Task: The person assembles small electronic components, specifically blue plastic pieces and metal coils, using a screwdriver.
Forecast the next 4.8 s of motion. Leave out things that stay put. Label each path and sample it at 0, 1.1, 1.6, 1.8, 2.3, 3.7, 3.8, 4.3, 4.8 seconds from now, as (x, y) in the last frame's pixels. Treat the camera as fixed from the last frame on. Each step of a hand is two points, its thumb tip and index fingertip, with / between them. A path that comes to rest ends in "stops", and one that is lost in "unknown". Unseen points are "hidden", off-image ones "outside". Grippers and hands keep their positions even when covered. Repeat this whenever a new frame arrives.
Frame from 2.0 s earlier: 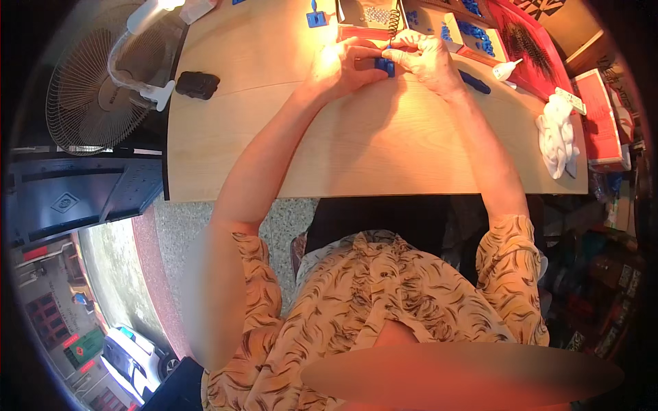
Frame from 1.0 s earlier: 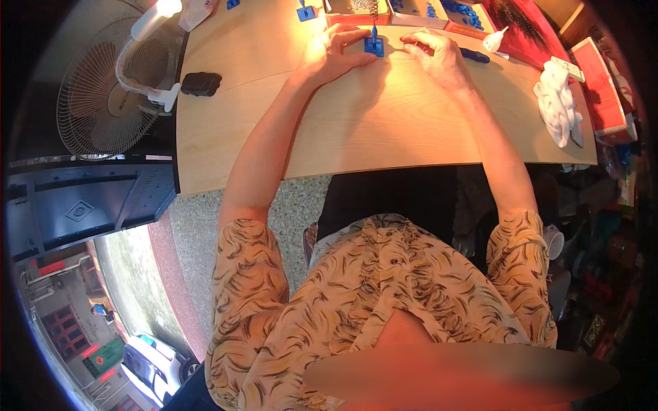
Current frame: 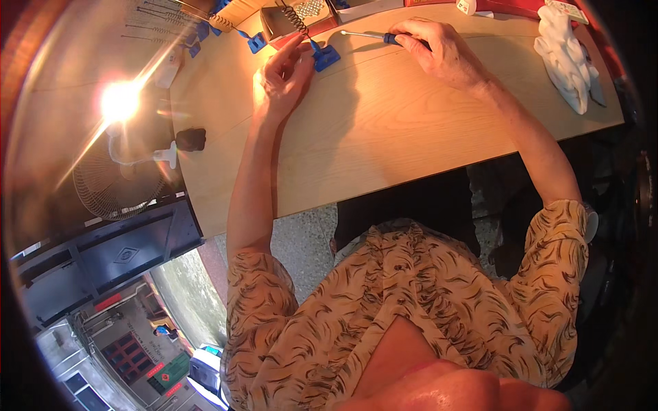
blue-handled screwdriver: (388, 38) (390, 50) (388, 53) (383, 53) (381, 53) (389, 51) (407, 41) (412, 36) (417, 30)
left hand: (315, 61)/(308, 44) (332, 65)/(316, 48) (326, 62)/(320, 47) (326, 64)/(321, 50) (327, 63)/(320, 52) (331, 66)/(325, 52) (331, 65)/(325, 50) (338, 63)/(324, 47) (341, 64)/(331, 50)
right hand: (398, 36)/(395, 30) (395, 56)/(398, 50) (391, 62)/(395, 49) (388, 62)/(394, 51) (385, 61)/(393, 54) (390, 60)/(401, 50) (407, 50)/(416, 38) (341, 40)/(336, 24) (329, 41)/(328, 35)

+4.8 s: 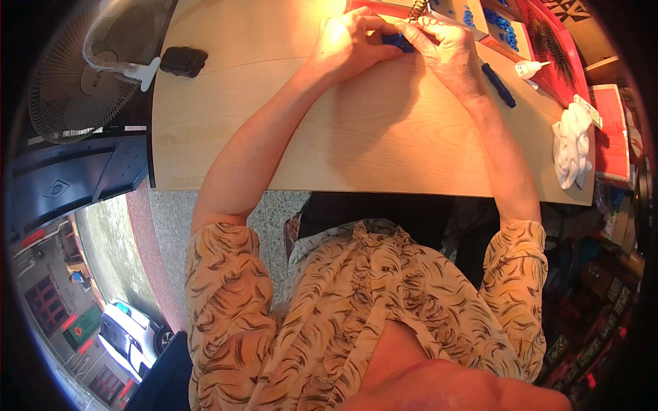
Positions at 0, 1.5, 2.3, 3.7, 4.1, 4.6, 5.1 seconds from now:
left hand: (396, 54)/(391, 35) (390, 49)/(392, 28) (387, 49)/(393, 27) (389, 52)/(391, 27) (408, 47)/(410, 22) (317, 7)/(310, 0) (319, 0)/outside
right hand: (406, 29)/(405, 23) (400, 33)/(404, 24) (406, 37)/(399, 28) (410, 31)/(406, 21) (418, 30)/(413, 20) (398, 49)/(397, 28) (392, 56)/(395, 26)

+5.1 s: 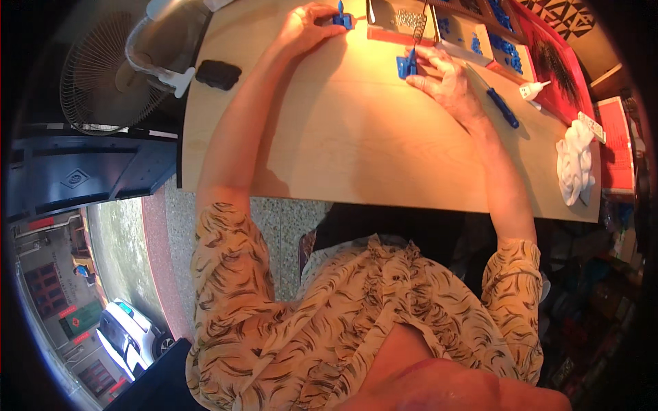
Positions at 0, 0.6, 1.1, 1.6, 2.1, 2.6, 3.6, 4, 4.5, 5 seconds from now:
blue plastic base with coiled antenna: (409, 65) (416, 65) (411, 67) (406, 71) (404, 70) (393, 57) (396, 53) (393, 54) stops
blue plastic base with coiled antenna: (342, 18) (356, 48) (365, 53) (367, 52) (362, 53) (369, 54) (371, 51) (369, 52) (366, 53) (359, 47)
left hand: (344, 29)/(342, 13) (358, 59)/(352, 25) (365, 64)/(364, 31) (365, 63)/(365, 32) (364, 63)/(364, 34) (367, 64)/(369, 32) (363, 67)/(355, 34) (363, 69)/(355, 37) (359, 66)/(356, 38) (356, 58)/(352, 39)
right hand: (408, 83)/(410, 55) (417, 78)/(420, 51) (410, 82)/(419, 48) (402, 85)/(418, 72) (412, 85)/(403, 54) (393, 71)/(396, 44) stops

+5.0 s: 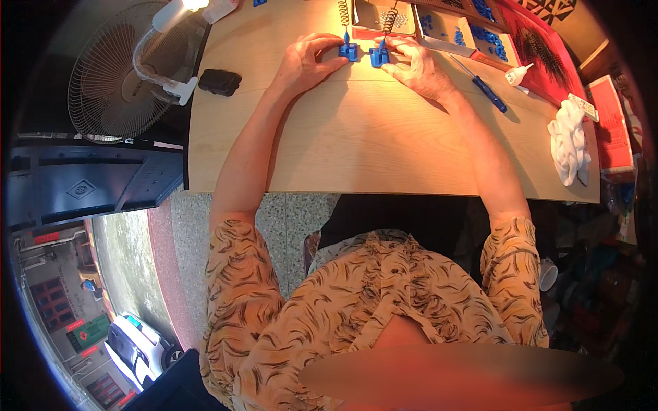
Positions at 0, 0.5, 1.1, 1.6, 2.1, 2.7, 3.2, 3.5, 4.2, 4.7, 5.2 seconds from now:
blue plastic base with coiled antenna: (349, 49) (350, 47) (346, 46) (291, 31) (282, 0) hidden hidden hidden hidden hidden hidden
left hand: (346, 60)/(341, 43) (350, 59)/(346, 41) (349, 58)/(343, 35) (306, 40)/(296, 28) (294, 5)/outside (367, 81)/(359, 53) (383, 76)/(374, 52) (380, 74)/(379, 57) (380, 79)/(380, 67) (381, 72)/(378, 56) (379, 73)/(377, 57)
right hand: (384, 66)/(383, 40) (393, 66)/(389, 42) (395, 73)/(388, 53) (391, 74)/(384, 52) (392, 77)/(383, 55) (389, 70)/(386, 44) (406, 16)/(398, 4) (385, 14)/(382, 10) (377, 9)/(372, 8) (395, 49)/(391, 40) (386, 51)/(380, 45)

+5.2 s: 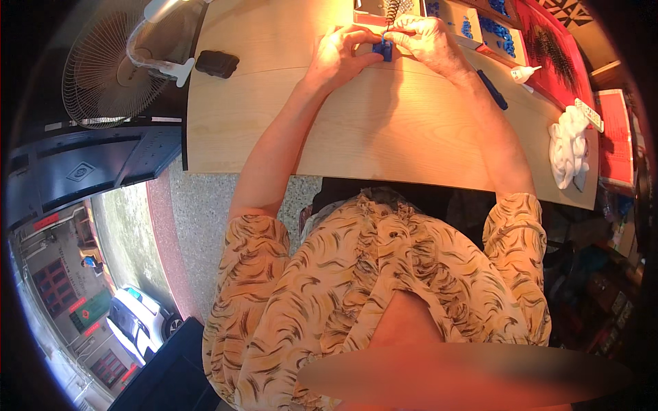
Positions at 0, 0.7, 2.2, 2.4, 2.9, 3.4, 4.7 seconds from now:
blue plastic base with coiled antenna: (383, 48) (378, 50) (395, 17) (396, 8) outside outside (333, 19)
left hand: (380, 57)/(379, 40) (340, 34)/(350, 35) (371, 35)/(387, 22) (366, 32)/(382, 18) outside (354, 19)/(366, 9) (303, 29)/(303, 23)
right hand: (388, 36)/(383, 29) (373, 35)/(372, 28) outside outside outside outside (390, 52)/(390, 48)

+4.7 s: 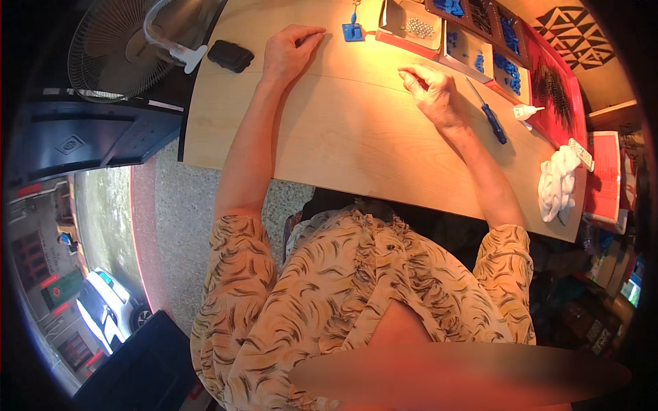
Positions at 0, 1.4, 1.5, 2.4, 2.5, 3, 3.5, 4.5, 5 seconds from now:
blue plastic base with coiled antenna: (353, 30) (378, 40) (392, 53) (409, 85) (410, 86) (413, 84) (411, 88) (397, 77) (393, 77)
blue-handled screwdriver: (485, 108) (485, 108) (485, 108) (485, 108) (485, 108) (485, 108) (485, 108) (465, 116) (442, 105)
left hand: (321, 35)/(322, 28) (373, 23)/(378, 15) (387, 34)/(394, 25) (417, 70)/(418, 66) (418, 71)/(418, 66) (418, 69)/(421, 64) (418, 70)/(419, 67) (389, 78)/(391, 62) (385, 84)/(392, 70)
right hand: (403, 73)/(403, 68) (390, 61)/(404, 33) (382, 67)/(400, 33) (382, 85)/(388, 70) (384, 86)/(389, 72) (385, 82)/(397, 81) (385, 84)/(396, 75) (481, 125)/(484, 112) (449, 114)/(454, 109)

